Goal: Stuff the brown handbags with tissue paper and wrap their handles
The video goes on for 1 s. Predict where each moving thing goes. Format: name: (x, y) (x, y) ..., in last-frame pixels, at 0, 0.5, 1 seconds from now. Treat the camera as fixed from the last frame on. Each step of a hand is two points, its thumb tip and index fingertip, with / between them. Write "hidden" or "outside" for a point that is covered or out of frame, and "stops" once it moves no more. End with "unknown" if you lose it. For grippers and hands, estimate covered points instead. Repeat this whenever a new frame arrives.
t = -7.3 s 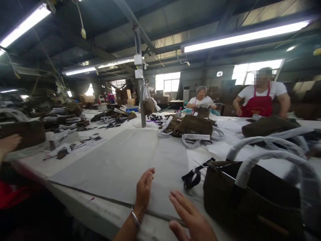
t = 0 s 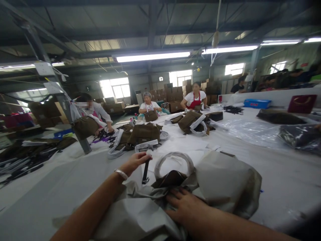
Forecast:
brown handbag with wrapped handles: (171, 204) (176, 209) (180, 221)
large tissue paper sheet: (171, 201) (187, 200) (174, 205)
black bag strap: (146, 170) (177, 191) hidden
left hand: (151, 155)/(152, 159) (169, 198)/(175, 197) (158, 206)/(163, 205)
right hand: (178, 229)/(163, 213) (182, 218)/(169, 212) (181, 188)/(177, 189)

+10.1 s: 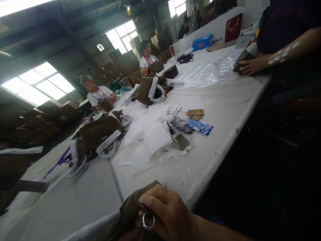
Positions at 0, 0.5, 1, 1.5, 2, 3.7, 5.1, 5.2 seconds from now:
brown handbag with wrapped handles: (138, 218) (129, 234) (131, 239) outside outside outside outside outside
right hand: (143, 216)/(137, 203) (150, 189)/(148, 185) (150, 182)/(148, 183) (152, 183)/(151, 190) (150, 178)/(154, 183) outside/(116, 240) (162, 160)/(167, 162) (163, 161)/(168, 163)

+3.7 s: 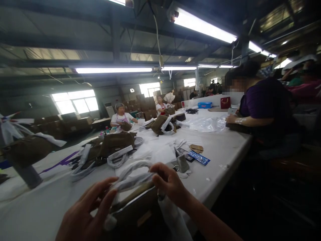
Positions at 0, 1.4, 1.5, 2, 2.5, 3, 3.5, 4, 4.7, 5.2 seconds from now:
brown handbag with wrapped handles: (138, 214) (125, 208) (124, 207) (133, 203) (130, 209) (122, 223) (116, 230) (115, 232) (115, 233) (111, 236)
small white paper strip: hidden (167, 170) (167, 171) (166, 164) (155, 171) (136, 184) (129, 173) (128, 163) (124, 164) (123, 165)
right hand: (151, 178)/(150, 175) (166, 174)/(170, 177) (167, 175)/(171, 178) (170, 165)/(169, 167) unknown

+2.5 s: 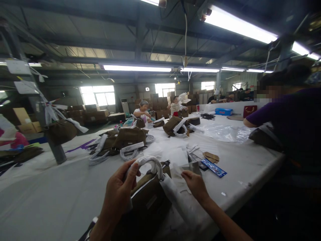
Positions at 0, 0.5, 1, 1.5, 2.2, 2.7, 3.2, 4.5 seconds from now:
brown handbag with wrapped handles: (145, 204) (137, 217) (132, 221) (132, 223) (134, 224) (133, 227) (136, 223) (136, 224)
small white paper strip: (168, 172) (150, 181) (147, 169) (147, 159) (144, 159) (145, 160) (145, 160) (139, 159)
left hand: (139, 163)/(139, 162) (136, 163)/(143, 165) (139, 158)/(139, 155) (144, 148)/(145, 146) (145, 154)/(146, 150) (145, 158)/(149, 158) (145, 157)/(146, 150) (133, 145)/(131, 141)

